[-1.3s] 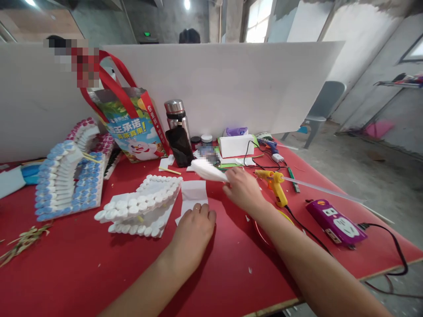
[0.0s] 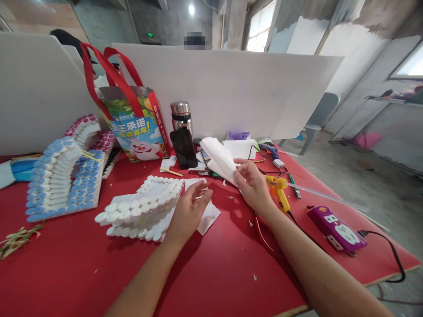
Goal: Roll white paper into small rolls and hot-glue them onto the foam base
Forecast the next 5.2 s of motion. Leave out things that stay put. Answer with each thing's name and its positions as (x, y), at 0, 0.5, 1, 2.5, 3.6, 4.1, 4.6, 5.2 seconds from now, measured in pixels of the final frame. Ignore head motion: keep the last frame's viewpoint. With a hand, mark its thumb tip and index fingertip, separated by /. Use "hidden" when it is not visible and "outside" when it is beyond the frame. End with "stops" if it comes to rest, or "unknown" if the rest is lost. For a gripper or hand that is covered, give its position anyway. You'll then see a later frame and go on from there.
creased white paper sheet: (219, 158) (211, 193) (214, 191) (215, 200) (208, 191) (210, 192) (211, 193) (215, 193)
left hand: (209, 191)/(206, 183) (201, 187)/(203, 188) (200, 188)/(201, 189) (199, 192)/(196, 185) (191, 183)/(191, 175) (188, 180)/(188, 187) (204, 193)/(195, 187) (207, 197)/(206, 191)
right hand: (237, 172)/(239, 176) (228, 174)/(222, 179) (227, 185)/(225, 183) (235, 184)/(233, 184) (225, 187)/(219, 183) (222, 193)/(218, 188) (226, 193)/(222, 190) (234, 189)/(229, 189)

